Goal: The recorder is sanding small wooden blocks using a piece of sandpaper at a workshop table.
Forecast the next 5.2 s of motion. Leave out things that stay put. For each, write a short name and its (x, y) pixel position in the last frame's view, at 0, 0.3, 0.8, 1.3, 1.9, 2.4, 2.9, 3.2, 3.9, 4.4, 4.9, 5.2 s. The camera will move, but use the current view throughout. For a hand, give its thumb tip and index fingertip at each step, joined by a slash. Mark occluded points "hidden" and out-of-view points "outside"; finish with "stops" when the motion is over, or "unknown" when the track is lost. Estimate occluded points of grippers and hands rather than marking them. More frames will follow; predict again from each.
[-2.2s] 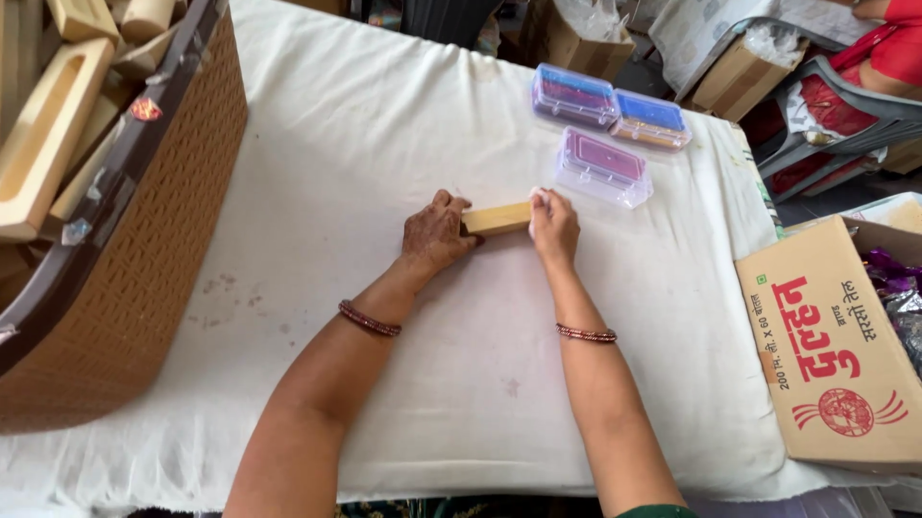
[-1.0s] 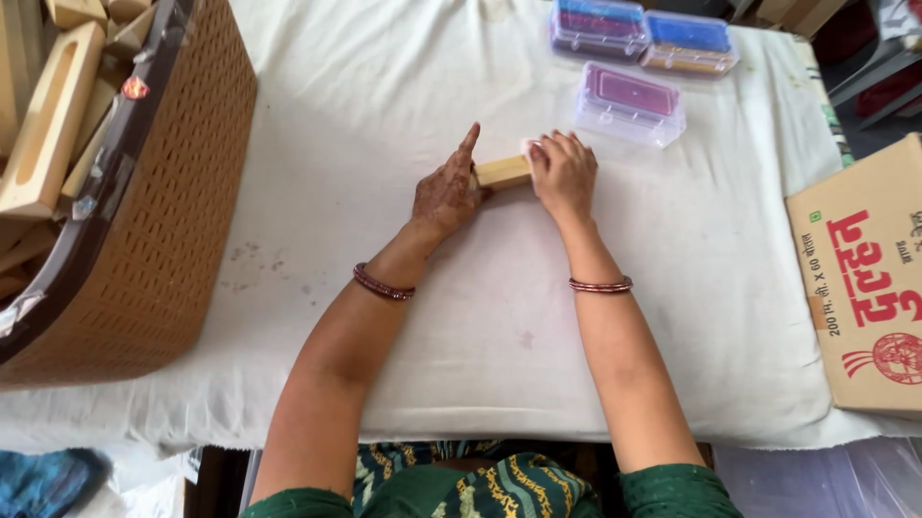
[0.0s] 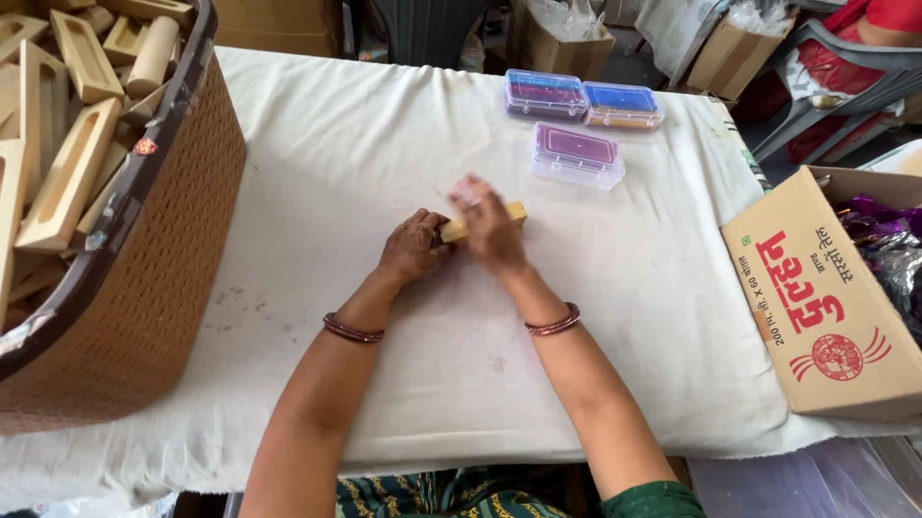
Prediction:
small rectangular wooden block: (483, 222) (476, 230) (465, 231) (494, 222) (496, 222) (481, 229) stops
pale pink sandpaper sheet: (465, 191) (500, 204) (461, 207) (439, 223) (435, 226) (523, 210) (505, 211) (478, 205) (495, 196) (537, 200) (487, 211) (499, 203)
left hand: (449, 248)/(441, 223) (451, 256)/(445, 231) (452, 258)/(443, 234) (452, 253)/(446, 238) (453, 252)/(447, 230) (461, 259)/(450, 206) (459, 262)/(441, 188) (458, 261)/(448, 189) (459, 264)/(449, 192) (462, 263)/(448, 188) (461, 259)/(442, 182) (465, 262)/(441, 181)
right hand: (469, 210)/(458, 187) (493, 205)/(497, 194) (459, 217)/(460, 198) (445, 222)/(441, 202) (436, 239)/(439, 203) (515, 201)/(524, 196) (497, 206)/(503, 200) (481, 205)/(485, 197) (486, 203)/(487, 196) (529, 202)/(526, 193) (479, 215)/(485, 210) (498, 204)/(502, 198)

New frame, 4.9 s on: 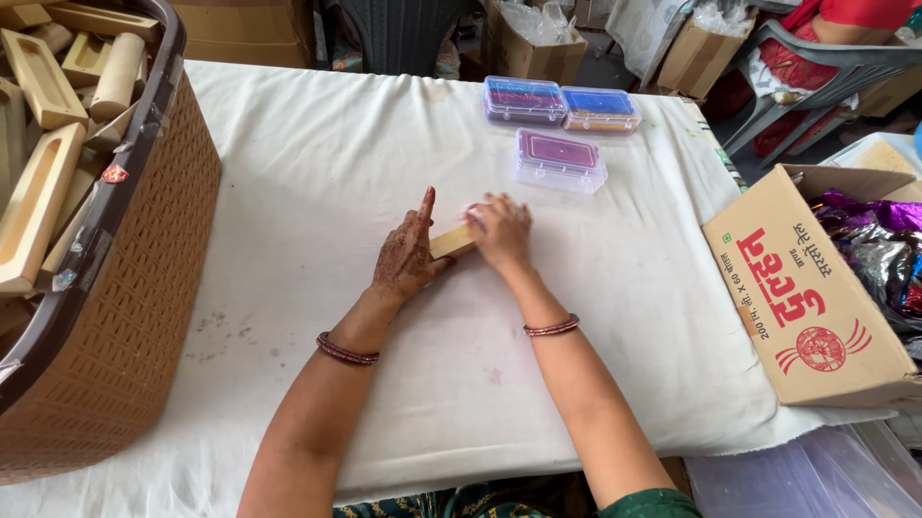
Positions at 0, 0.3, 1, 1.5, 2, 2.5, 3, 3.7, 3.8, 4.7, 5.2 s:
small rectangular wooden block: (462, 239) (466, 240) (462, 230) (452, 233) (459, 233) (456, 236) (445, 247) (444, 244) (458, 242) stops
pale pink sandpaper sheet: (473, 214) (484, 206) (480, 191) (467, 220) (499, 217) (482, 211) (458, 235) (454, 263) (480, 238) (484, 211) (507, 215)
left hand: (448, 264)/(426, 187) (452, 267)/(425, 186) (443, 271)/(426, 187) (439, 262)/(435, 205) (445, 264)/(420, 189) (439, 267)/(422, 191) (436, 268)/(424, 191) (437, 270)/(426, 192) (441, 270)/(426, 192) (442, 270)/(419, 188) (446, 271)/(417, 187)
right hand: (464, 219)/(470, 213) (483, 207)/(487, 200) (492, 201)/(495, 188) (471, 210)/(469, 196) (490, 205)/(493, 197) (477, 215)/(484, 202) (452, 223)/(459, 218) (453, 240)/(457, 244) (485, 219)/(486, 224) (477, 206)/(483, 192) (508, 204)/(512, 201)

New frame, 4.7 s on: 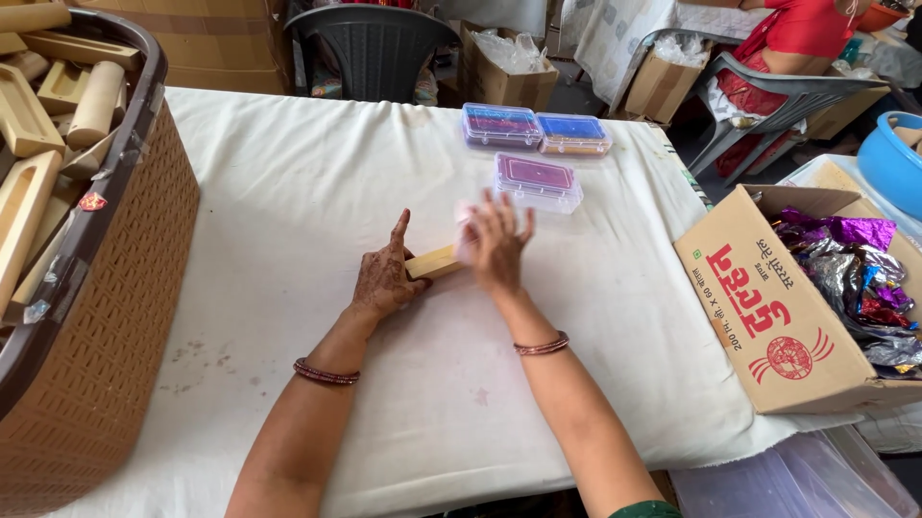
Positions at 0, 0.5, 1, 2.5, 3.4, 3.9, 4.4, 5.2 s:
small rectangular wooden block: (442, 260) (448, 260) (443, 261) (451, 260) (455, 249) (436, 256) (455, 226) (436, 265)
pale pink sandpaper sheet: (467, 230) (490, 234) (471, 249) (428, 283) (487, 240) (460, 220) (416, 253) (459, 236)
left hand: (426, 289)/(403, 209) (431, 290)/(401, 208) (429, 288)/(400, 207) (416, 287)/(401, 208) (435, 267)/(437, 234) (421, 244)/(435, 244) (416, 245)/(430, 242) (422, 250)/(438, 251)
right hand: (460, 226)/(466, 212) (490, 224)/(495, 220) (466, 235)/(473, 231) (420, 254)/(428, 240) (488, 219)/(493, 215) (439, 234)/(445, 212) (403, 258)/(406, 233) (442, 241)/(445, 224)

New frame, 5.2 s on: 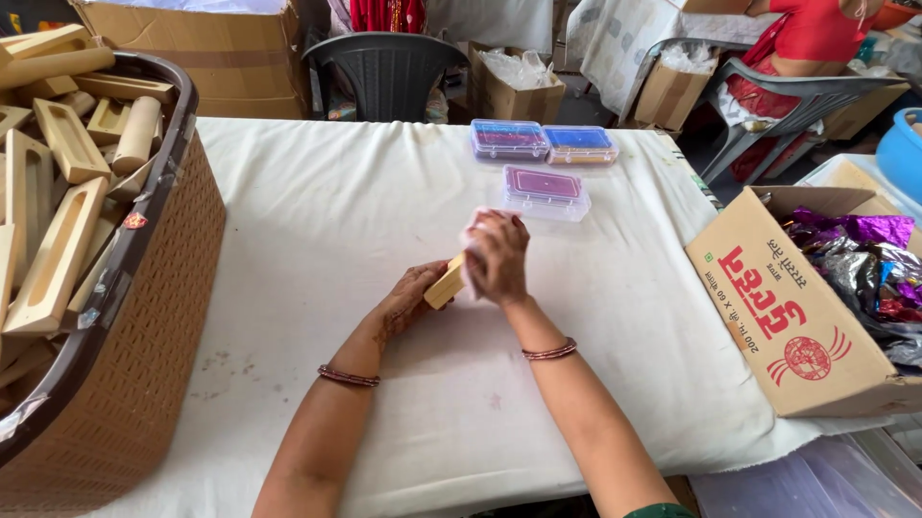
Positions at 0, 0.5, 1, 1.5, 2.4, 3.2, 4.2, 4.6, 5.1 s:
small rectangular wooden block: (452, 279) (456, 235) (449, 263) (464, 275) (472, 261) (443, 271) (460, 269) stops
pale pink sandpaper sheet: (474, 250) (434, 277) (467, 260) (497, 265) (434, 277) (457, 273) (493, 246) (471, 266) (438, 261)
left hand: (439, 266)/(454, 266) (424, 257)/(438, 258) (432, 263)/(444, 260) (455, 272)/(458, 263) (433, 295)/(418, 227) (437, 296)/(412, 225) (442, 298)/(418, 226) (440, 299)/(416, 227) (430, 299)/(416, 228)
right hand: (458, 256)/(460, 239) (422, 278)/(418, 253) (460, 253)/(463, 237) (500, 228)/(501, 236) (441, 289)/(430, 273) (445, 258)/(449, 242) (493, 237)/(501, 221) (472, 251)/(473, 245) (433, 272)/(431, 250)

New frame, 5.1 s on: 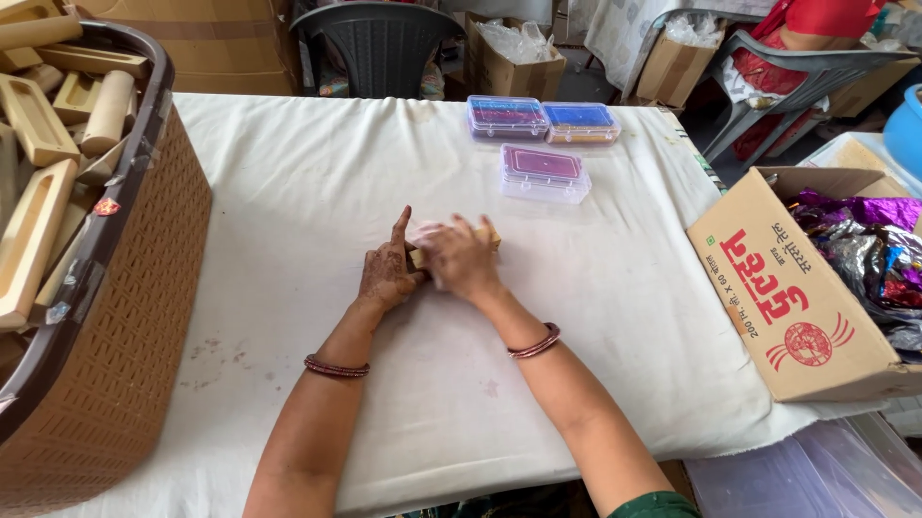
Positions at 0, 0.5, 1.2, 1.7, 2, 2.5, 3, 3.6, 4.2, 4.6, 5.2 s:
small rectangular wooden block: (449, 250) (455, 249) (458, 252) (425, 214) (450, 255) (445, 234) (444, 251) (451, 252) (452, 255) (443, 254) (458, 243)
pale pink sandpaper sheet: (429, 242) (429, 242) (480, 260) (431, 241) (478, 251) (408, 262) (459, 270) (488, 269) (486, 262) (442, 273) (444, 265)
left hand: (421, 281)/(406, 208) (429, 280)/(407, 206) (444, 269)/(452, 228) (408, 237)/(420, 230) (433, 250)/(448, 243) (416, 239)/(434, 236) (422, 249)/(437, 247) (423, 247)/(441, 247) (426, 247)/(444, 251) (424, 244)/(439, 247) (431, 266)/(429, 224)
right hand: (423, 253)/(421, 231) (431, 242)/(433, 237) (469, 225)/(472, 221) (393, 285)/(387, 256) (484, 211)/(479, 196) (398, 280)/(386, 265) (453, 236)/(459, 225) (496, 208)/(496, 197) (494, 211)/(492, 208) (424, 256)/(426, 233) (442, 239)/(444, 225)

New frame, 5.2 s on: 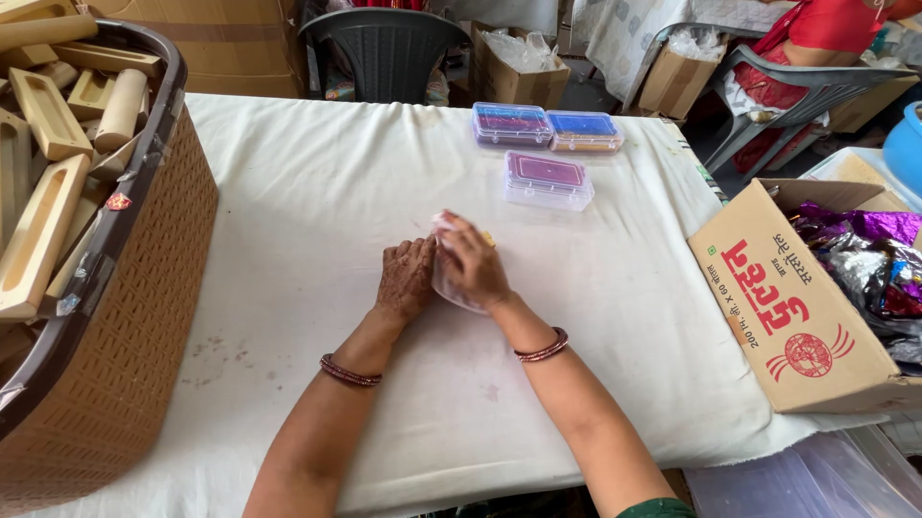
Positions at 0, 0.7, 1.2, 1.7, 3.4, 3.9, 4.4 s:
small rectangular wooden block: (461, 249) (451, 252) (441, 253) (449, 248) (462, 253) (457, 269) (435, 250)
pale pink sandpaper sheet: (447, 270) (451, 292) (447, 240) (447, 231) (492, 246) (494, 268) (449, 257)
left hand: (433, 271)/(433, 229) (419, 277)/(395, 207) (425, 270)/(404, 205) (444, 388)/(421, 313) outside (518, 448)/(498, 428) (447, 286)/(410, 200)
right hand: (445, 244)/(447, 230) (434, 272)/(415, 254) (451, 239)/(447, 229) (417, 275)/(413, 240) (469, 241)/(467, 230) (454, 259)/(461, 246) (442, 237)/(448, 224)

